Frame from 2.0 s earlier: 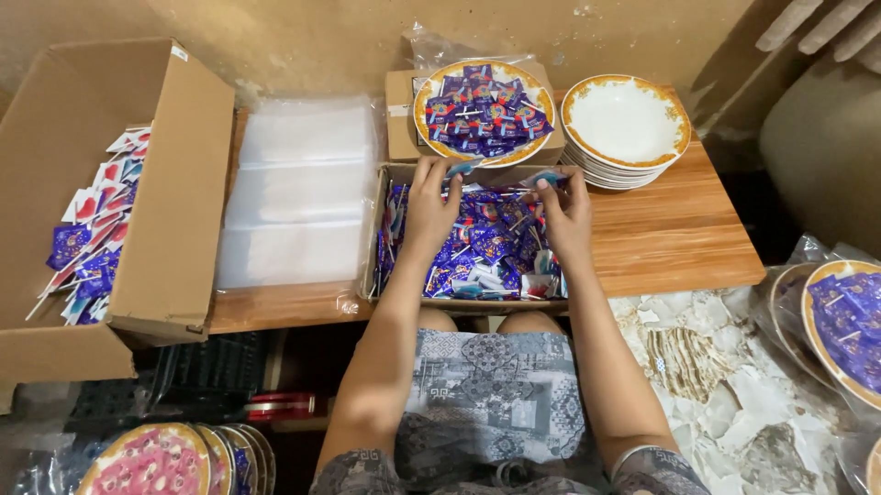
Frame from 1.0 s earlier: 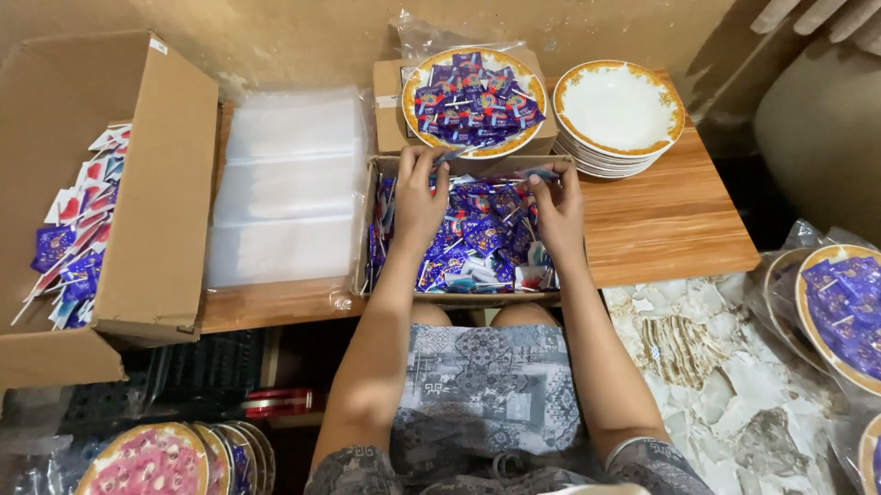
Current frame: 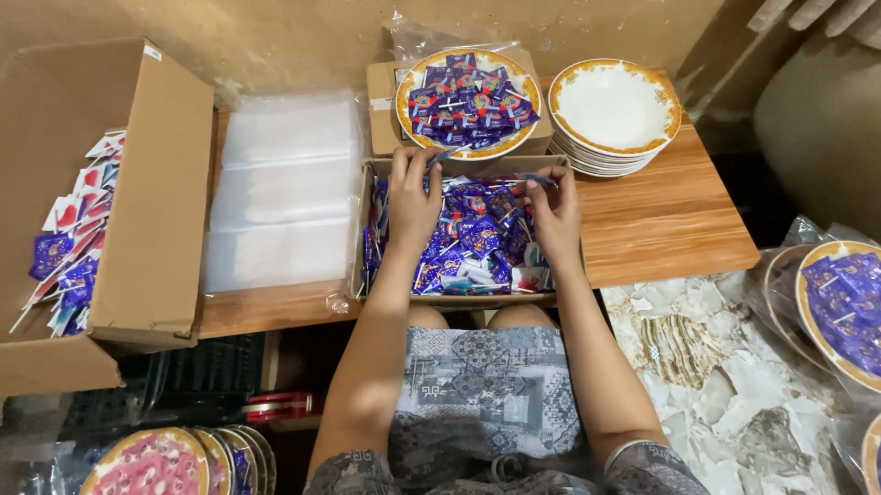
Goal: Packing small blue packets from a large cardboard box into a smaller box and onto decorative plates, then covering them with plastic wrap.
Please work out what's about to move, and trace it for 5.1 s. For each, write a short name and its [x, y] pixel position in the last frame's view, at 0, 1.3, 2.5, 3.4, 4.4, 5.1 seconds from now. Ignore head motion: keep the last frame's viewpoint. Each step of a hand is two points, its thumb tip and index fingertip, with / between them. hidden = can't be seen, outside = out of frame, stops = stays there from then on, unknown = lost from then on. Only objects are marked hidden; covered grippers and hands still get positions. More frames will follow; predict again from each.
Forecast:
clear plastic bag: [435, 37] [435, 37] [435, 37] [435, 37] [443, 37] [457, 67]
blue lollipop packet: [440, 155] [440, 128] [459, 143] hidden hidden hidden
blue lollipop packet: [537, 179] [542, 143] [486, 143] hidden hidden hidden
left hand: [435, 165]/[441, 152] [430, 140]/[436, 129] [454, 169]/[459, 147] [428, 145]/[420, 125] [405, 89]/[401, 78] [428, 122]/[416, 110]
right hand: [532, 182]/[538, 175] [540, 145]/[546, 134] [499, 157]/[489, 135] [513, 152]/[518, 137] [523, 125]/[548, 114] [503, 139]/[527, 129]

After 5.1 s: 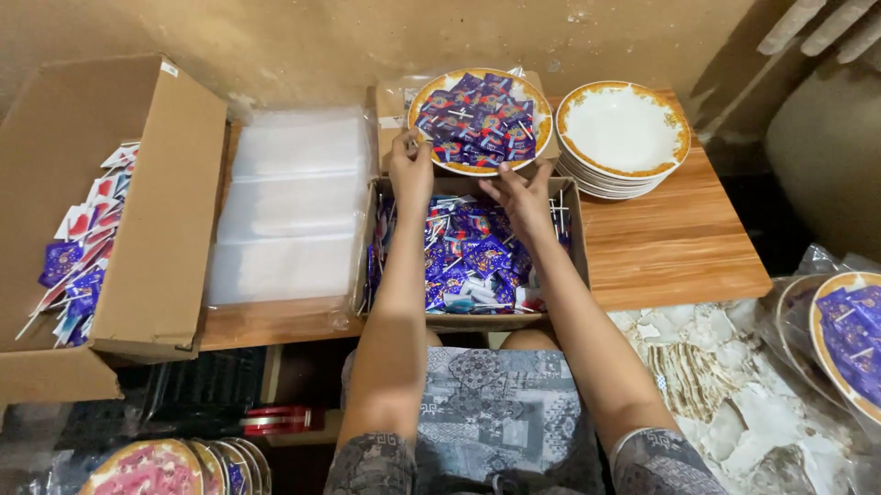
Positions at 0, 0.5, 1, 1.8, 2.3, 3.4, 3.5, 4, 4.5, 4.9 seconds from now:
gold-rimmed plate filled with blue packets: [480, 121] [468, 123] [468, 112] [480, 108] [504, 104] [510, 104] [516, 103] [480, 101] stops
clear plastic bag: [461, 91] [454, 102] [460, 110] [478, 114] [498, 125] [506, 145] [510, 147] [481, 148] [476, 152] [477, 154]
left hand: [431, 144]/[419, 131] [410, 151]/[408, 133] [436, 154]/[423, 129] [439, 153]/[448, 143] [454, 191]/[462, 181] [463, 206]/[441, 139] [457, 214]/[441, 144] [441, 162]/[409, 130] [437, 172]/[427, 148] [423, 187]/[412, 150]
right hand: [505, 161]/[530, 151] [519, 139]/[515, 137] [500, 151]/[519, 138] [510, 147]/[541, 129] [517, 146]/[566, 134] [532, 136]/[570, 129] [534, 137]/[577, 129] [503, 142]/[509, 150] [556, 221]/[490, 169] [541, 150]/[556, 130]

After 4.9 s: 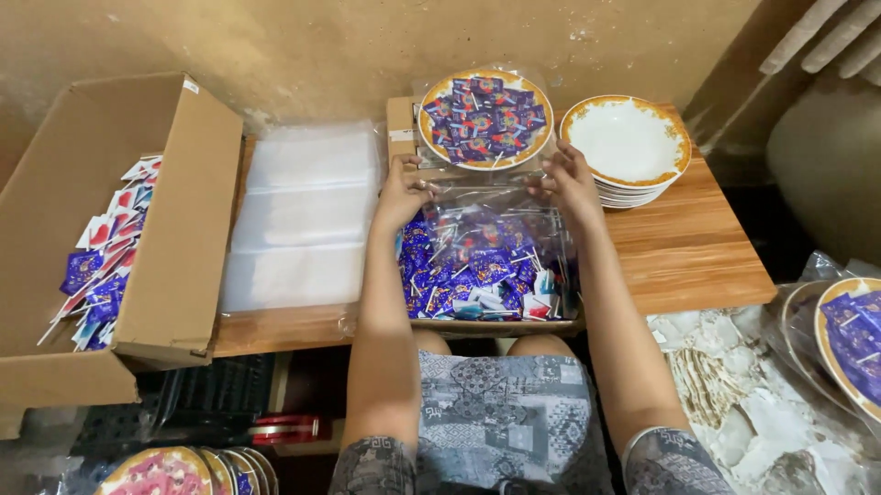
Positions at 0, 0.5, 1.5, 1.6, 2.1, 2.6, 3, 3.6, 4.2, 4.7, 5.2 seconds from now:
gold-rimmed plate filled with blue packets: [485, 120] [484, 119] [480, 147] [481, 151] [498, 168] [533, 184] [663, 211] outside outside outside outside
clear plastic bag: [483, 165] [484, 166] [480, 169] [481, 171] [497, 181] [533, 193] [661, 217] outside outside outside outside
left hand: [431, 197]/[421, 162] [428, 179]/[419, 168] [420, 183]/[422, 185] [426, 182]/[425, 182] [456, 193]/[440, 191] [506, 215]/[482, 212] [630, 241]/[616, 210] outside/[877, 358] outside outside [684, 236]/[673, 210]
right hand: [545, 161]/[560, 142] [560, 162]/[575, 147] [540, 178]/[541, 186] [539, 180]/[541, 188] [564, 198]/[571, 208] [608, 229]/[619, 237] [744, 295]/[759, 319] outside outside outside [790, 330]/[791, 316]

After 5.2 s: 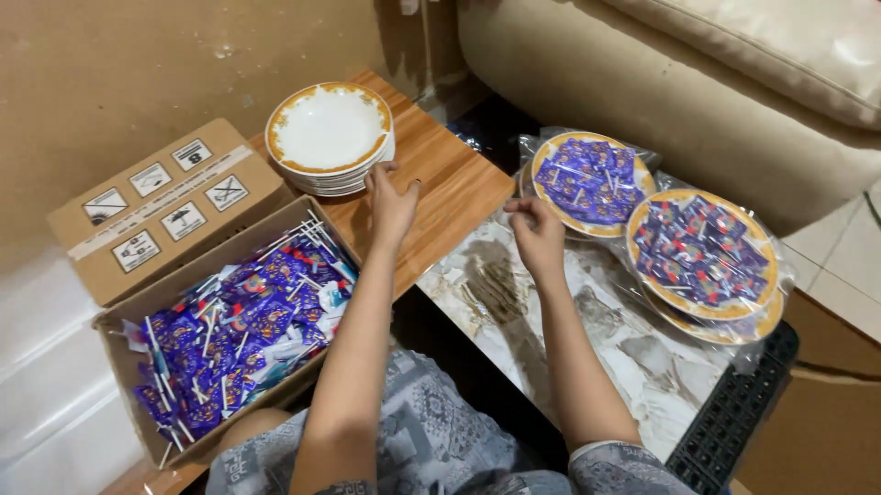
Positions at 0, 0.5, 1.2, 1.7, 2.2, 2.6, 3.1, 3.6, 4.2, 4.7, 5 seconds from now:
empty white gold-rimmed plate: [328, 128] [326, 133] [322, 129] [182, 212] [167, 222] [146, 232] stops
left hand: [417, 187]/[397, 171] [328, 171]/[301, 160] [291, 172]/[259, 158] [168, 256]/[112, 248] [107, 306]/[71, 302] [153, 402]/[90, 397] [146, 400]/[142, 391] [82, 375]/[86, 375] [97, 385]/[101, 374] [155, 403]/[154, 390] [156, 397]/[153, 389]
right hand: [515, 218]/[508, 208] [350, 151]/[384, 127] [358, 142]/[390, 121] [207, 205]/[236, 168] [200, 216]/[195, 186] [57, 387]/[52, 385] [68, 392]/[67, 389] [66, 378]/[58, 374] [96, 377]/[82, 377] stops

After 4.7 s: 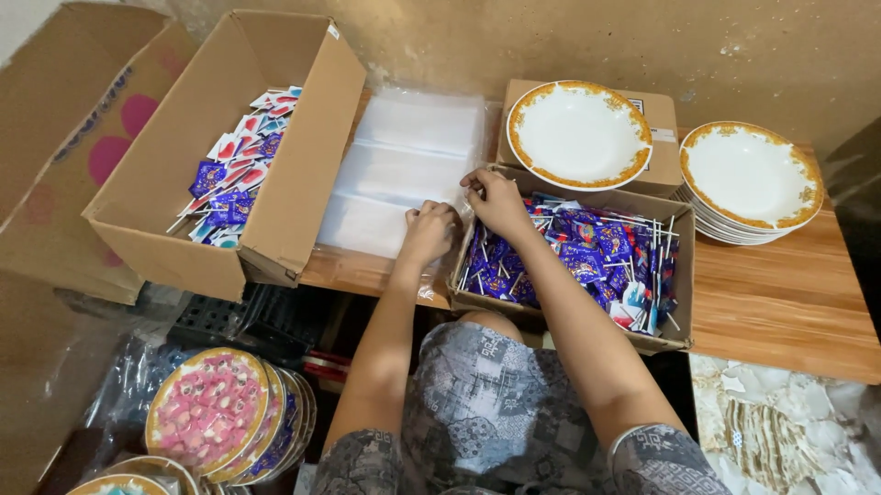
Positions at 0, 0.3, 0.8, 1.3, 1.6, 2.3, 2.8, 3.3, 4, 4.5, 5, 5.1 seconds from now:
empty white gold-rimmed plate: [580, 135] [580, 135] [580, 135] [580, 135] [580, 135] [580, 135] [580, 135] [580, 135] [580, 135] [580, 135] [579, 151] [585, 161]
clear plastic bag: [410, 186] [411, 183] [411, 188] [429, 186] [504, 183] [568, 118] [535, 103] [602, 127] [572, 126] [576, 121] [559, 109] [554, 102]
left hand: [449, 235]/[456, 227] [452, 232]/[455, 226] [452, 200]/[455, 196] [443, 192]/[450, 211] [458, 202]/[455, 217] [506, 141]/[506, 133] [582, 128]/[571, 127] [483, 115]/[478, 118] [575, 140]/[546, 106] [527, 136]/[503, 115] [508, 108]/[495, 112] [509, 106]/[496, 112]
right hand: [469, 194]/[463, 184] [470, 195]/[466, 187] [450, 198]/[451, 184] [480, 164]/[472, 164] [593, 129]/[590, 122] [704, 159]/[715, 153] [651, 133]/[646, 124] [655, 149]/[666, 137] [619, 138]/[622, 128] [647, 144]/[651, 148] [613, 180]/[645, 165] [632, 185]/[654, 165]

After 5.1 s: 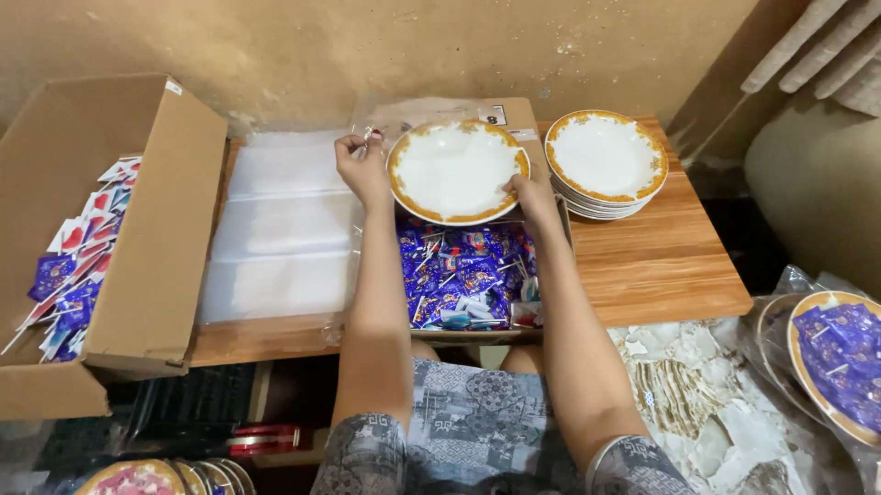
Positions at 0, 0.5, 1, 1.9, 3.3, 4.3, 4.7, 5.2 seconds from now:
empty white gold-rimmed plate: [457, 170] [482, 211] [459, 185] [456, 130] stops
clear plastic bag: [413, 121] [434, 127] [423, 121] [435, 78] stops
blue lollipop packet: hidden hidden hidden hidden [431, 232] [433, 157] [430, 145] [428, 134]
blue lollipop packet: hidden hidden hidden hidden [473, 230] [474, 227] [479, 231] [471, 174]
left hand: [373, 133]/[360, 140] [401, 144]/[370, 134] [378, 149]/[377, 141] [402, 159]/[397, 141] [436, 253]/[435, 230] [443, 162]/[430, 156] [431, 155]/[433, 145] [430, 166]/[433, 151]
right hand: [502, 185]/[519, 162] [538, 201]/[528, 183] [516, 192]/[525, 156] [511, 148]/[528, 143] [478, 242]/[478, 229] [481, 233]/[477, 225] [482, 243]/[480, 226] [489, 173]/[490, 166]

